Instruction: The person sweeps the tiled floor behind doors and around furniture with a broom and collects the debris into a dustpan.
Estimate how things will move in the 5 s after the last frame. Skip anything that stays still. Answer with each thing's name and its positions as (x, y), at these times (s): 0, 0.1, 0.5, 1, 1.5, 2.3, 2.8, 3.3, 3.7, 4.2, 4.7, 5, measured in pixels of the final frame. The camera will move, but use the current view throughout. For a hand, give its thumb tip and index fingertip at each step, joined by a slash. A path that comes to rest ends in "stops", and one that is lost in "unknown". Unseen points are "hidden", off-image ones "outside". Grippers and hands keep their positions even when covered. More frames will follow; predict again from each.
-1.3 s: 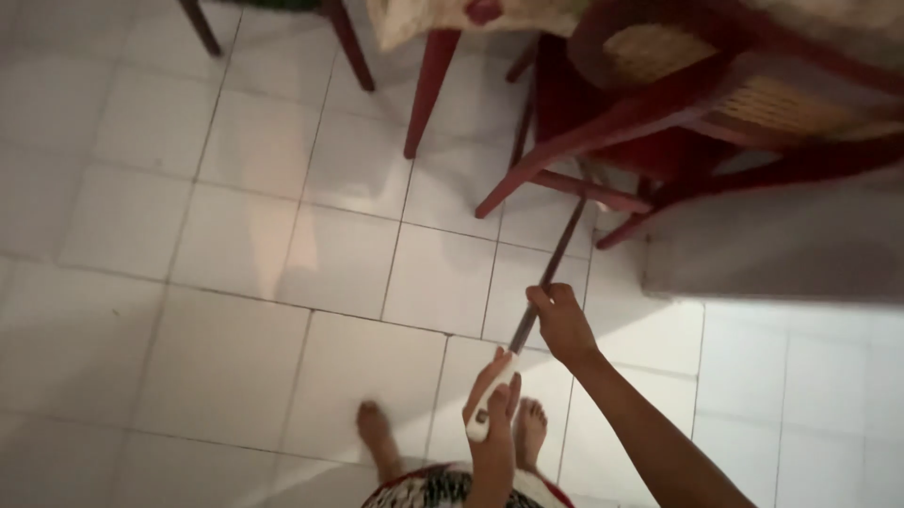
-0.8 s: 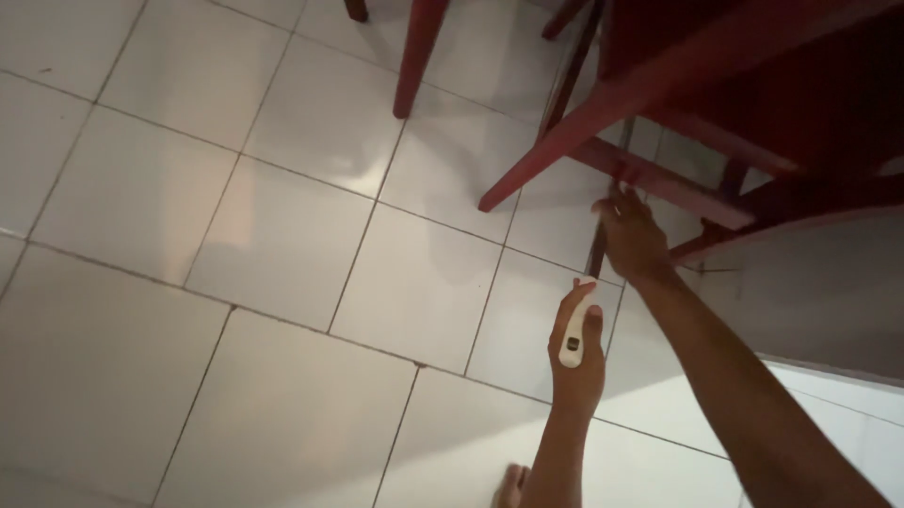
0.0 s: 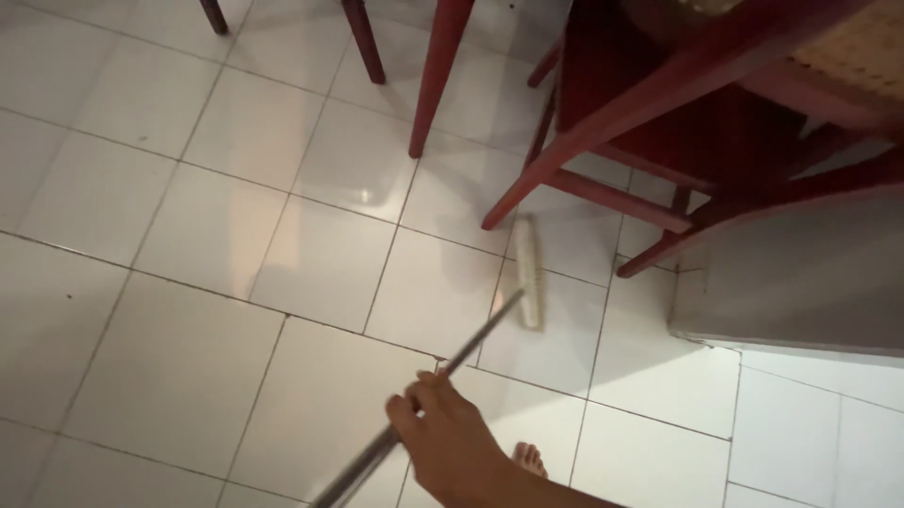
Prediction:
broom with metal pole and white grip: (459, 358) (484, 370) (636, 223) (528, 324) (596, 445) (703, 307) (446, 365) (564, 419) (353, 390) (495, 243) (551, 107) (538, 118)
left hand: (399, 416)/(403, 395) (388, 420)/(394, 398) (558, 322)/(561, 306) (441, 391)/(444, 378) (485, 449)/(488, 436) (738, 385)/(739, 387) (503, 504)/outside (541, 497)/(540, 506) (417, 506)/(416, 493) (455, 373)/(463, 386) (565, 119)/(572, 123) (551, 201)/(557, 202)
right hand: (420, 428)/(403, 397) (452, 416)/(436, 396) (622, 260)/(603, 248) (521, 378)/(496, 352) (556, 479)/(546, 454) (654, 341)/(661, 324) (439, 387)/(433, 379) (546, 416)/(540, 395) (367, 402)/(361, 387) (497, 287)/(484, 271) (548, 113)/(541, 101) (535, 157)/(532, 146)

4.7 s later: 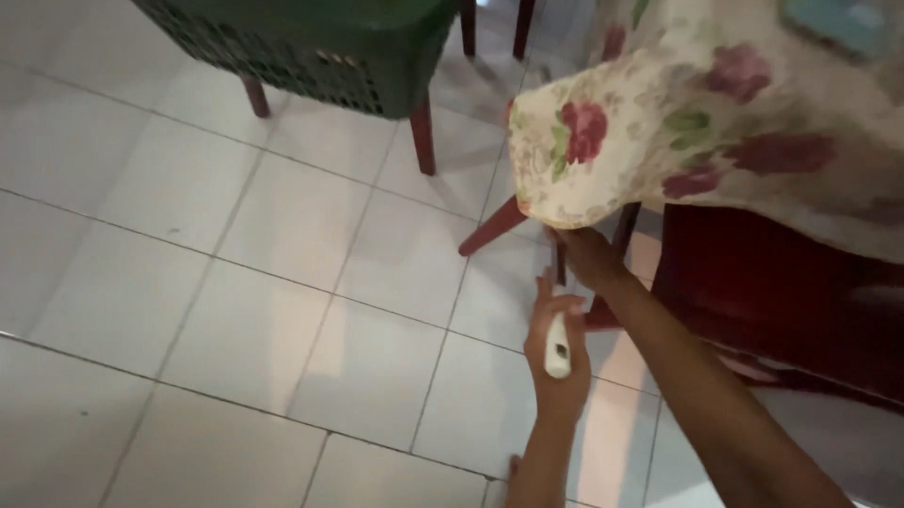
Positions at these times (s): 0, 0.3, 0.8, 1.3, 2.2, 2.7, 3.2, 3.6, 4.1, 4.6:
broom with metal pole and white grip: (558, 261) (543, 267) (414, 481) outside outside outside outside outside outside outside
left hand: (570, 314)/(577, 313) (545, 383)/(551, 382) outside outside outside outside outside outside outside outside
right hand: (555, 246)/(550, 231) (535, 296)/(533, 285) outside/(401, 484) outside outside (177, 491)/(192, 499) outside outside outside unknown

